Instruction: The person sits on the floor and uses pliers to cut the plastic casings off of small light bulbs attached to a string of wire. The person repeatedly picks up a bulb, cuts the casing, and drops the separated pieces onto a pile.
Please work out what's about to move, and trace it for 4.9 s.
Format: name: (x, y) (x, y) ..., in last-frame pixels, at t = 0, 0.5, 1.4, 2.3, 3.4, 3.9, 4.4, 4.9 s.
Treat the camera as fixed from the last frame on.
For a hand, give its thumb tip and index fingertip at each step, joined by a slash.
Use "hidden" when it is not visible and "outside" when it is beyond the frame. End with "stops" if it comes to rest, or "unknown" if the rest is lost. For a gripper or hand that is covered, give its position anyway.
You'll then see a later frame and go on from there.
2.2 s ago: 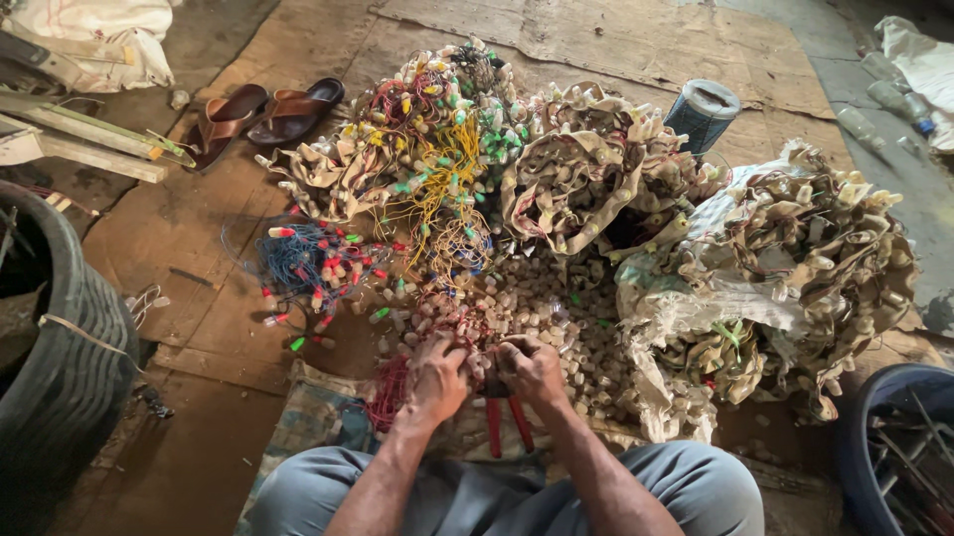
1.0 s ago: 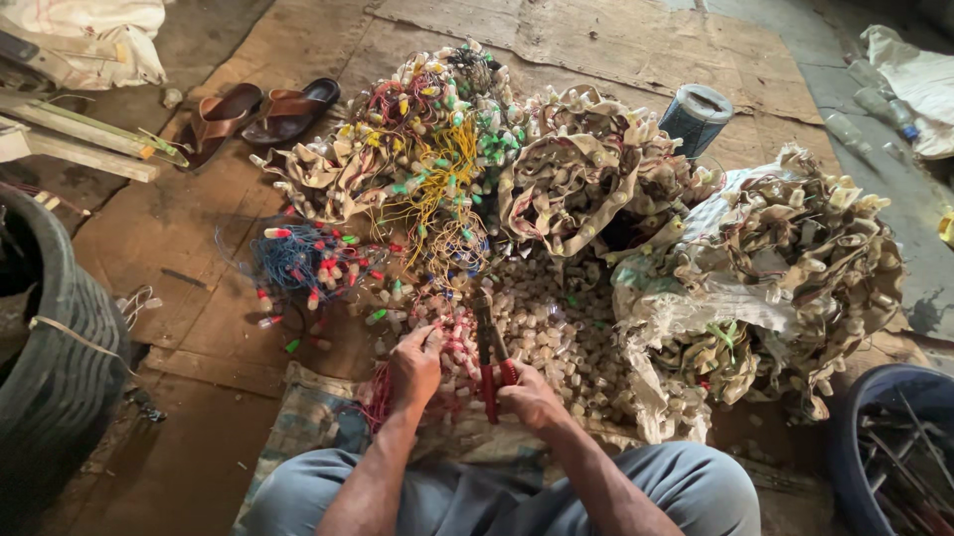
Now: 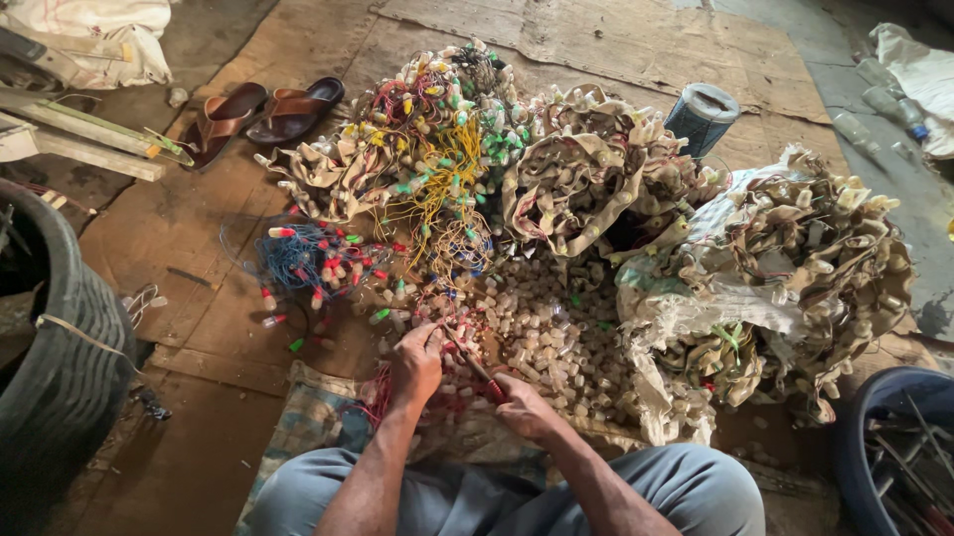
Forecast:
red-handled pliers: (477, 368) (472, 367) (511, 352) (511, 421) stops
red wire string of small bulbs: (420, 380) (420, 379) (433, 368) (426, 348) (420, 362) (414, 370) (447, 393) (448, 385)
left hand: (438, 329)/(437, 322) (441, 331)/(438, 324) (425, 327)/(427, 317) (394, 332)/(390, 329) (379, 343)/(384, 338) (361, 335)/(348, 331) (449, 365)/(448, 352) (458, 394)/(459, 369)
right hand: (500, 409)/(483, 392) (491, 403)/(490, 380) (504, 369)/(507, 385) (475, 395)/(465, 365) (446, 404)/(445, 382) (465, 349)/(460, 354) (463, 351)/(457, 349) (476, 361)/(469, 357)

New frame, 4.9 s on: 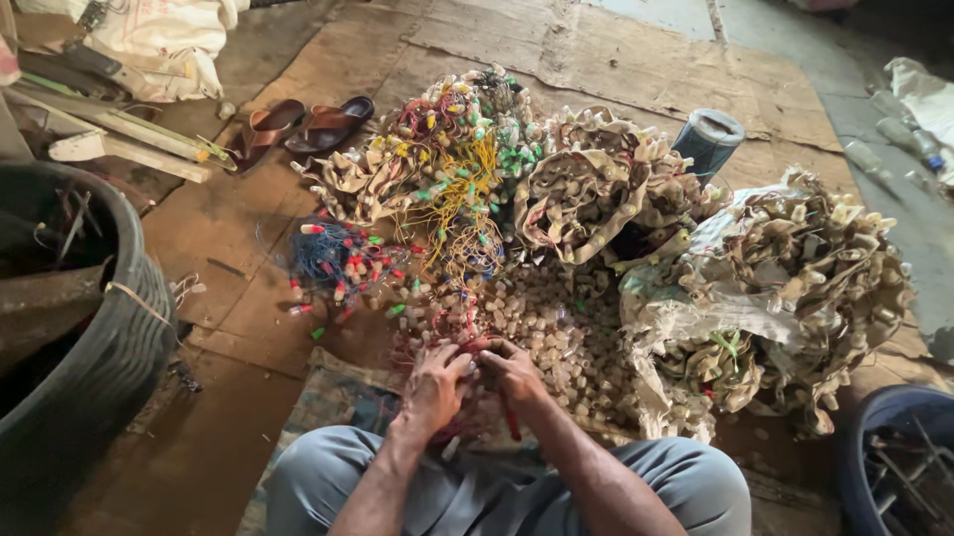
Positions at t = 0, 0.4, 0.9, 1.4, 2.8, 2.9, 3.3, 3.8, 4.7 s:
red-handled pliers: (510, 414) (510, 414) (510, 414) (510, 414) (510, 414) (510, 414) (510, 414) (510, 414) (525, 333)
red wire string of small bulbs: (455, 372) (450, 384) (435, 379) (435, 381) (430, 388) stops
left hand: (464, 381)/(466, 357) (423, 336)/(414, 325) (470, 362)/(476, 347) (465, 357)/(471, 344) (465, 360)/(466, 349) (465, 360)/(468, 342) (466, 361)/(466, 346) (469, 354)/(467, 347) (451, 339)/(449, 337)
right hand: (482, 353)/(475, 349) (478, 385)/(471, 380) (483, 348)/(482, 363) (484, 347)/(480, 345) (479, 355)/(476, 351) (478, 356)/(475, 350) (486, 346)/(484, 354) (518, 328)/(533, 318) (517, 364)/(518, 369)

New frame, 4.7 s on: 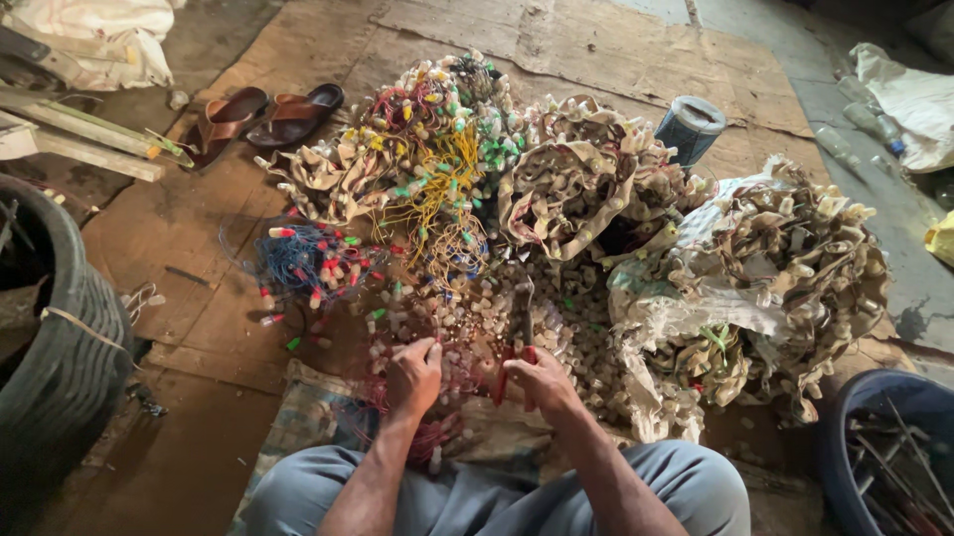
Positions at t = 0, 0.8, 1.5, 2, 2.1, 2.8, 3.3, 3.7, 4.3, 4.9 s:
red-handled pliers: (519, 342) (469, 377) (466, 371) (509, 344) (510, 346) hidden hidden hidden hidden hidden
red wire string of small bulbs: (423, 402) (419, 406) (418, 406) (419, 393) (415, 394) (407, 381) stops
left hand: (438, 347)/(436, 345) (427, 343)/(429, 341) (430, 346)/(432, 344) (398, 322)/(401, 313) (388, 317)/(393, 309) (463, 391)/(466, 372) (465, 374)/(468, 363) (466, 374)/(466, 365) (463, 379)/(460, 359) (467, 382)/(468, 357)
right hand: (508, 369)/(509, 374) (494, 417)/(487, 404) (474, 394)/(476, 405) (506, 368)/(508, 376) (508, 372)/(509, 379) (479, 366)/(472, 379) (481, 368)/(475, 357) (488, 369)/(483, 356) (480, 361)/(475, 355) (476, 367)/(473, 359)

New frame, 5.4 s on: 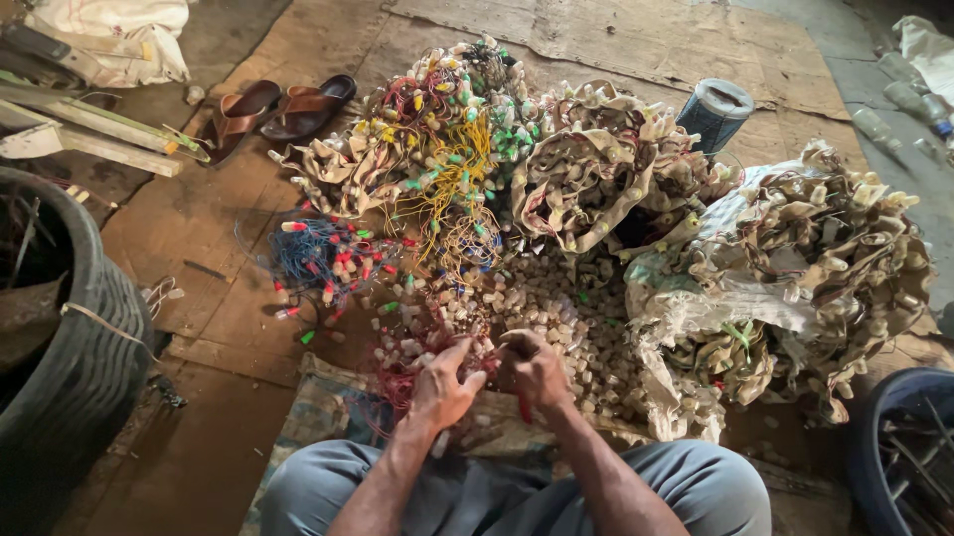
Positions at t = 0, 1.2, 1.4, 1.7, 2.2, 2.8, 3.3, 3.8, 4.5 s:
red-handled pliers: (525, 405) (483, 372) (479, 371) (476, 369) (477, 369) (476, 368) (475, 374) stops
left hand: (476, 369)/(470, 350) (436, 331)/(436, 328) (435, 331)/(437, 328) (438, 334)/(440, 332) (437, 334)/(444, 337) (430, 337)/(439, 342) (425, 333)/(433, 341) (428, 339)/(435, 350) (427, 336)/(437, 342)
right hand: (504, 349)/(501, 340) (484, 386)/(487, 381) (486, 404)/(485, 393) (492, 404)/(485, 390) (496, 405)/(486, 380) (492, 406)/(487, 381) (495, 410)/(488, 383) (496, 411)/(489, 389) (476, 401)/(482, 396)

